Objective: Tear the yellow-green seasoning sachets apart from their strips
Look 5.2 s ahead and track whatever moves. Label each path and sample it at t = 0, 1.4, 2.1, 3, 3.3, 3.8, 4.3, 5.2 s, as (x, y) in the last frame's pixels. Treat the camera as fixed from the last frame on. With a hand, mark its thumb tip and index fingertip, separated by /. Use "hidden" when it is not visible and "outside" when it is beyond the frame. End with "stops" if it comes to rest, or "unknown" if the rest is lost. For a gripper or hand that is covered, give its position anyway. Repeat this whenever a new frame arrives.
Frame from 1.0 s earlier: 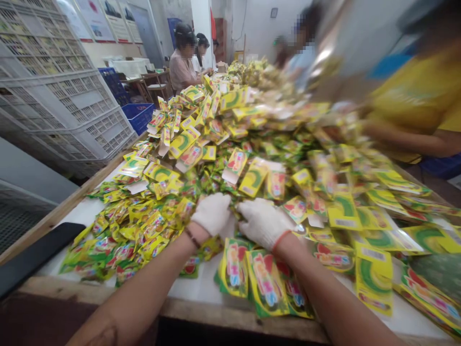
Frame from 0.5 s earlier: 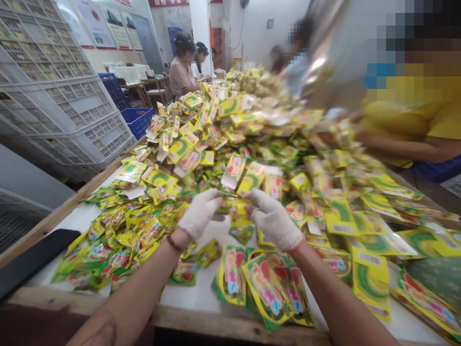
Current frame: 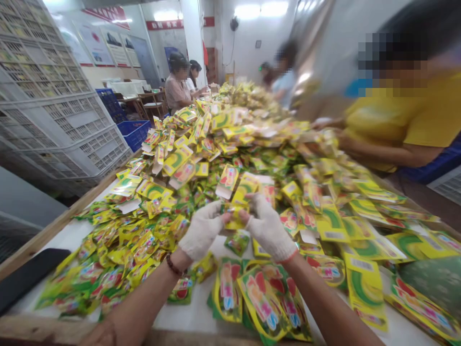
small yellow-green printed carton: (228, 181) (234, 222) (228, 216) (232, 220) (229, 217) (226, 214) (236, 224) (233, 220)
bunch of yellow-green sachets: (235, 216) (253, 214) (245, 213) (245, 217) (239, 212) hidden hidden hidden
left hand: (239, 215)/(238, 211) (231, 225)/(237, 205) (222, 221)/(229, 203) (228, 225)/(232, 205) (227, 222)/(227, 204) (228, 219)/(223, 199) (241, 224)/(241, 213) (237, 220)/(233, 200)
right hand: (239, 212)/(239, 205) (252, 205)/(246, 198) (249, 210)/(246, 210) (248, 213)/(251, 221) (241, 215)/(234, 216) (247, 208)/(242, 206) (240, 218)/(240, 218) (241, 214)/(241, 209)

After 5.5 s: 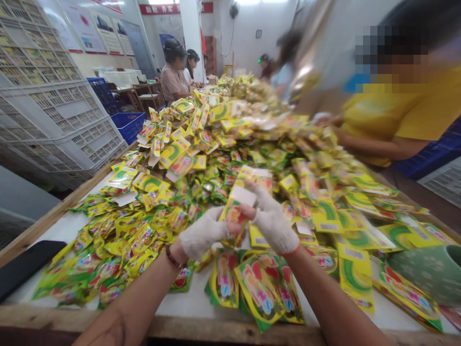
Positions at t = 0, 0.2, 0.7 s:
left hand: (243, 224)/(245, 218) (245, 227)/(241, 223) (242, 223)/(237, 225)

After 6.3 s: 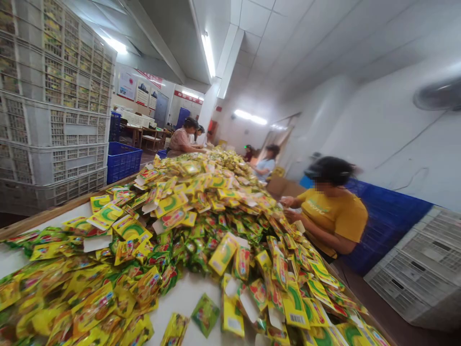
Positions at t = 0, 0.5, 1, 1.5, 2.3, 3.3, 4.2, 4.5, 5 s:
bunch of yellow-green sachets: hidden hidden hidden hidden hidden (215, 343) (226, 291) (223, 299) (222, 304)

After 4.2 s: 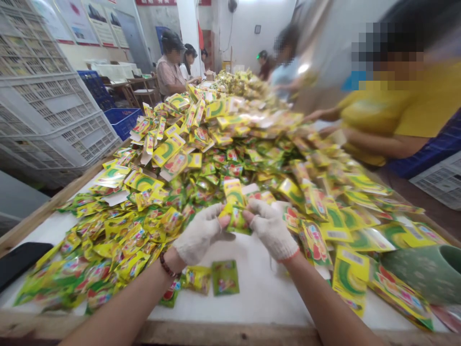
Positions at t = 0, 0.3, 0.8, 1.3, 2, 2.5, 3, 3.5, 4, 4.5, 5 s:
small yellow-green printed carton: (234, 193) (234, 193) (234, 193) (238, 200) (221, 218) (222, 225) (223, 222) (223, 221) (230, 227) (228, 228) (231, 234)
bunch of yellow-green sachets: (236, 218) (234, 224) (234, 228) (264, 203) (245, 212) (245, 224) (242, 219) (239, 214) hidden hidden hidden
left hand: (233, 217)/(236, 211) (231, 216)/(230, 219) (240, 227)/(239, 221) (237, 199)/(224, 204) (217, 226)/(213, 212) (213, 233)/(218, 213) (220, 231)/(220, 215) (221, 227)/(219, 210) (232, 220)/(228, 205) (229, 223)/(222, 207) (242, 248)/(239, 246)
right hand: (242, 212)/(247, 217) (243, 216)/(246, 221) (239, 219)/(240, 212) (267, 192)/(271, 187) (248, 205)/(248, 202) (246, 217)/(248, 215) (245, 217)/(244, 221) (242, 215)/(239, 213) (242, 213)/(240, 209) (236, 220)/(238, 222) (238, 222)/(226, 214)

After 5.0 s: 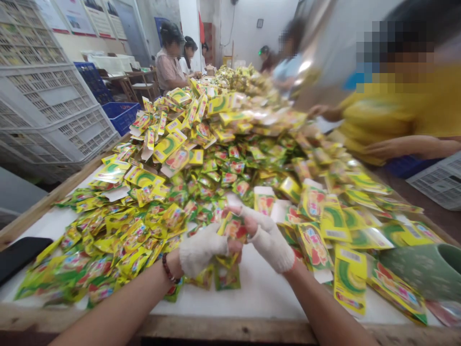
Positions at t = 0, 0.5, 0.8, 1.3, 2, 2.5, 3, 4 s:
small yellow-green printed carton: (233, 231) (232, 229) (229, 230) (264, 282) stops
small yellow-green printed carton: (264, 202) (264, 202) (264, 202) (264, 202) (264, 202) (264, 202) (265, 207) (223, 213)
green seasoning sachet: (227, 275) (227, 275) (227, 275) (227, 275) (236, 219) (237, 214) (295, 189) (256, 211)
yellow seasoning sachet: (202, 279) (202, 279) (202, 279) (202, 279) (218, 221) (229, 216) hidden hidden
left hand: (245, 245)/(241, 242) (246, 246)/(238, 241) (244, 243)/(240, 239) (211, 258)/(208, 255) (219, 215)/(209, 211) (235, 215)/(218, 213) (268, 204)/(258, 202) (220, 219)/(221, 201)
right hand: (242, 218)/(228, 210) (241, 215)/(229, 207) (237, 231)/(225, 205) (237, 255)/(230, 252) (237, 217)/(238, 215) (234, 214)/(239, 207) (293, 179)/(290, 182) (257, 199)/(255, 201)

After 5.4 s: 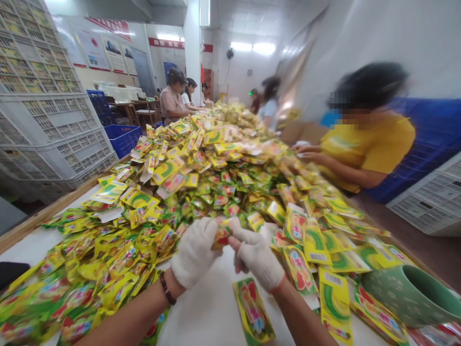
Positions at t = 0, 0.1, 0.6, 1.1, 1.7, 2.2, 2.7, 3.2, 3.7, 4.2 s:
small yellow-green printed carton: (220, 236) (220, 236) (224, 237) (221, 241) (223, 246) (221, 247) (222, 243) (223, 314) stops
bunch of yellow-green sachets: hidden hidden hidden hidden hidden hidden hidden (187, 234) (209, 246) (239, 230)
left hand: (217, 240)/(217, 225) (221, 243)/(220, 227) (225, 228)/(219, 214) (224, 234)/(222, 223) (234, 263)/(227, 261) (231, 262)/(226, 260) (234, 255)/(229, 253) (170, 234)/(179, 229) (205, 232)/(202, 236) (209, 237)/(214, 232)
right hand: (229, 234)/(223, 232) (226, 238)/(223, 244) (233, 226)/(232, 219) (230, 228)/(231, 237) (235, 232)/(226, 226) (231, 239)/(225, 224) (231, 242)/(224, 225) (222, 249)/(218, 245) (214, 242)/(213, 237) (240, 223)/(241, 220)

